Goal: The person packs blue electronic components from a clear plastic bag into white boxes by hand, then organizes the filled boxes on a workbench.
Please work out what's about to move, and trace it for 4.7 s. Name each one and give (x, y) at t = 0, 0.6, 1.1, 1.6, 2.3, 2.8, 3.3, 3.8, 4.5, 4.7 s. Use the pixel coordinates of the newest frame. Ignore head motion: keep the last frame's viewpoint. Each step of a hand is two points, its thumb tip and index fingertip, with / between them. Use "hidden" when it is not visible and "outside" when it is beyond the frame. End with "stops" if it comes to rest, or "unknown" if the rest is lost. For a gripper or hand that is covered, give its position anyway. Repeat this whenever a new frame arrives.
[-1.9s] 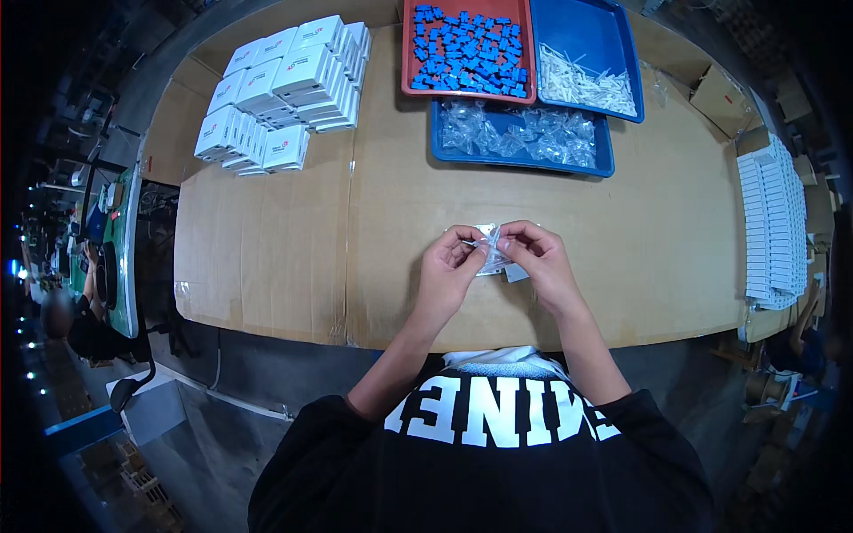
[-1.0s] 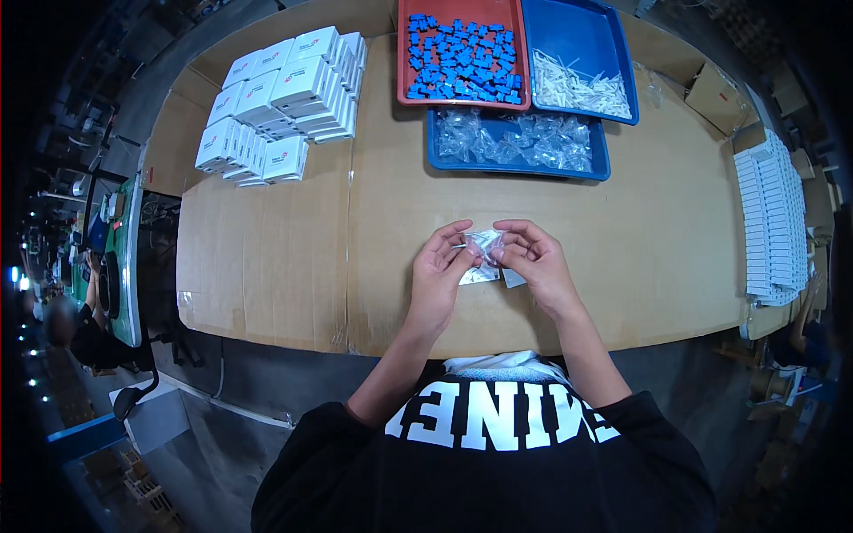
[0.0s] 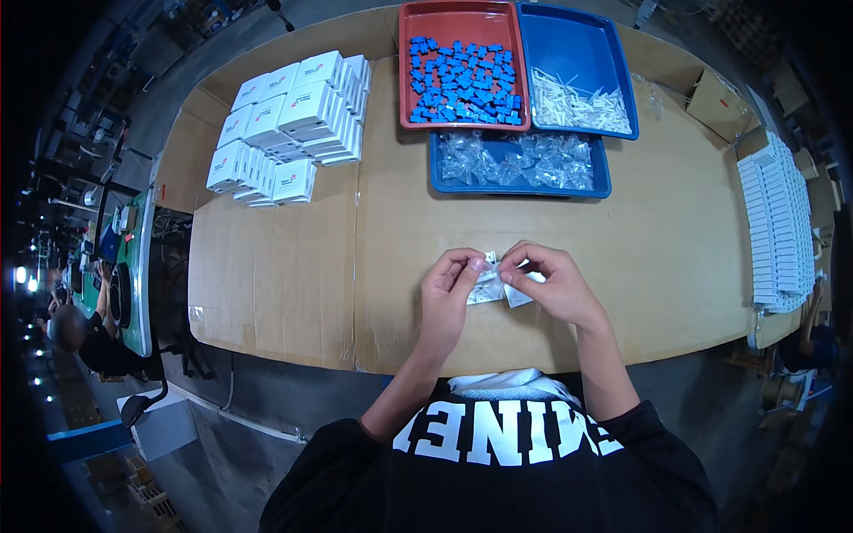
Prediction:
small clear plastic bag of parts: (489, 270) (496, 261) (492, 269) (486, 272) (493, 272) (501, 273) (497, 260) (494, 264) (504, 265) (514, 256)
left hand: (478, 262)/(481, 254) (477, 260)/(482, 248) (484, 273)/(483, 253) (477, 270)/(467, 249) (481, 276)/(471, 248) (495, 272)/(486, 245) (480, 260)/(483, 244) (476, 254)/(483, 251) (490, 261)/(497, 256) (496, 253)/(501, 247)
right hand: (505, 278)/(506, 275) (513, 265)/(514, 257) (500, 272)/(497, 258) (493, 279)/(491, 263) (494, 277)/(494, 266) (505, 280)/(505, 271) (511, 263)/(506, 255) (510, 262)/(506, 258) (520, 260)/(516, 255) (526, 247)/(524, 243)

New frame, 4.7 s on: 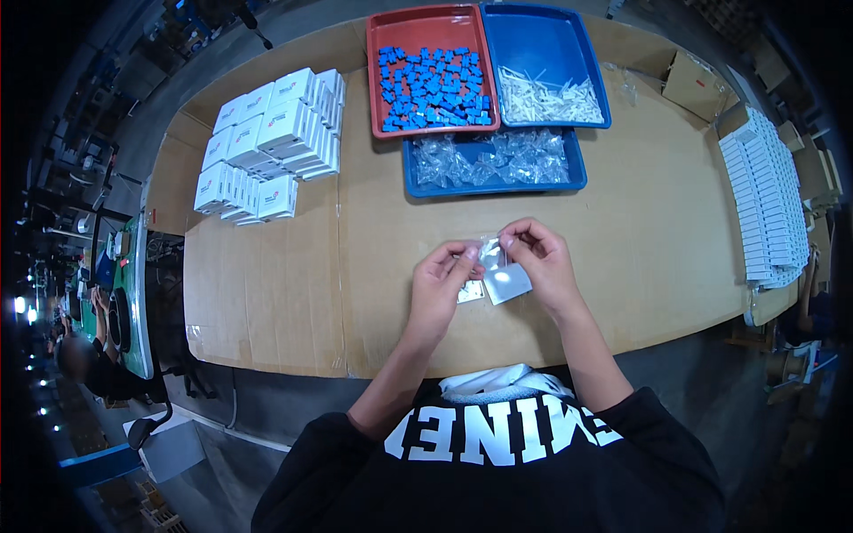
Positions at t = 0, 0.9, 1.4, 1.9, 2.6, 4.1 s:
small clear plastic bag of parts: (492, 253) (493, 241) (463, 269) (461, 275) (468, 280) (488, 314)
left hand: (473, 252)/(479, 245) (473, 234)/(481, 228) (448, 262)/(449, 252) (452, 282)/(450, 274) (455, 280)/(454, 267) (470, 311)/(473, 305)
right hand: (502, 243)/(500, 240) (510, 229)/(505, 225) (478, 271)/(471, 262) (472, 282)/(472, 274) (479, 276)/(472, 266) (489, 318)/(487, 293)

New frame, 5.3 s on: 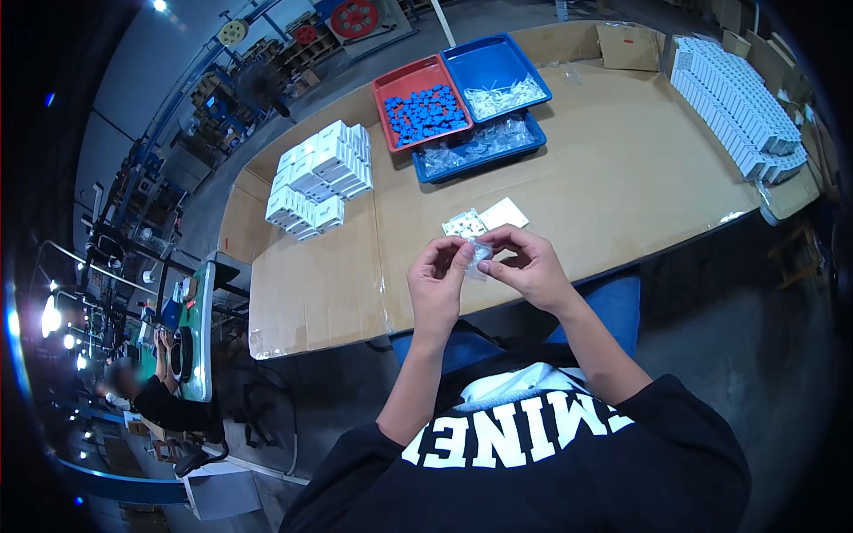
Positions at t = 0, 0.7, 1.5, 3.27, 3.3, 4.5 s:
small clear plastic bag of parts: (478, 256) (486, 252) (486, 252) (484, 238) (485, 238) (476, 244)
left hand: (469, 250)/(467, 246) (476, 249)/(476, 247) (495, 259)/(490, 242) (483, 241)/(475, 227) (484, 242)/(476, 228) (476, 257)/(457, 237)
right hand: (483, 267)/(480, 241) (500, 253)/(494, 245) (497, 259)/(497, 256) (495, 240)/(498, 241) (496, 241)/(499, 241) (491, 251)/(497, 249)

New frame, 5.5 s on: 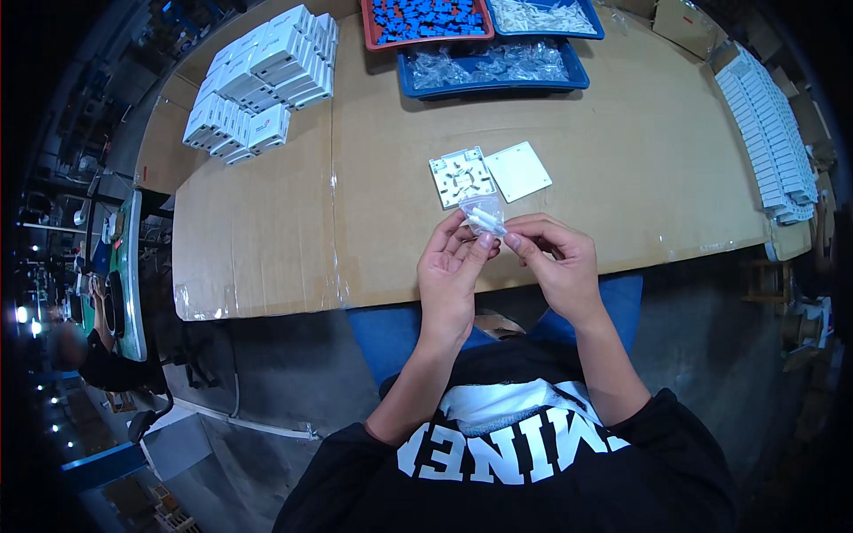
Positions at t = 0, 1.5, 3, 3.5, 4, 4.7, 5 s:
small clear plastic bag of parts: (484, 217) (487, 243) (489, 246) (463, 179) (457, 187) stops
left hand: (487, 238)/(471, 212) (496, 242)/(486, 216) (470, 255)/(471, 239) (425, 161)/(431, 162) (433, 187)/(436, 176) (449, 200)/(441, 183) (444, 196)/(439, 183)
right hand: (512, 241)/(507, 230) (507, 239)/(502, 234) (508, 239)/(504, 235) (488, 174)/(484, 167) (481, 194)/(476, 185) (473, 192)/(469, 184) (473, 193)/(469, 187)

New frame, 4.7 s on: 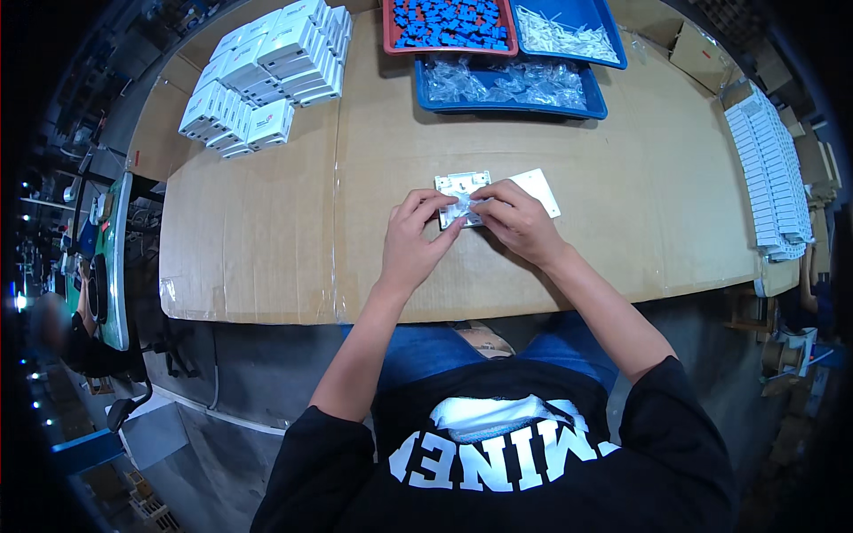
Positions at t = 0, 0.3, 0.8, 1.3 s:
small clear plastic bag of parts: (462, 207) (461, 208) (465, 203) (472, 185)
open white plastic box base: (464, 199) (464, 199) (467, 197) (478, 182)
left hand: (458, 222)/(451, 204) (453, 218)/(449, 204) (452, 215)/(451, 204) (454, 188)/(455, 181)

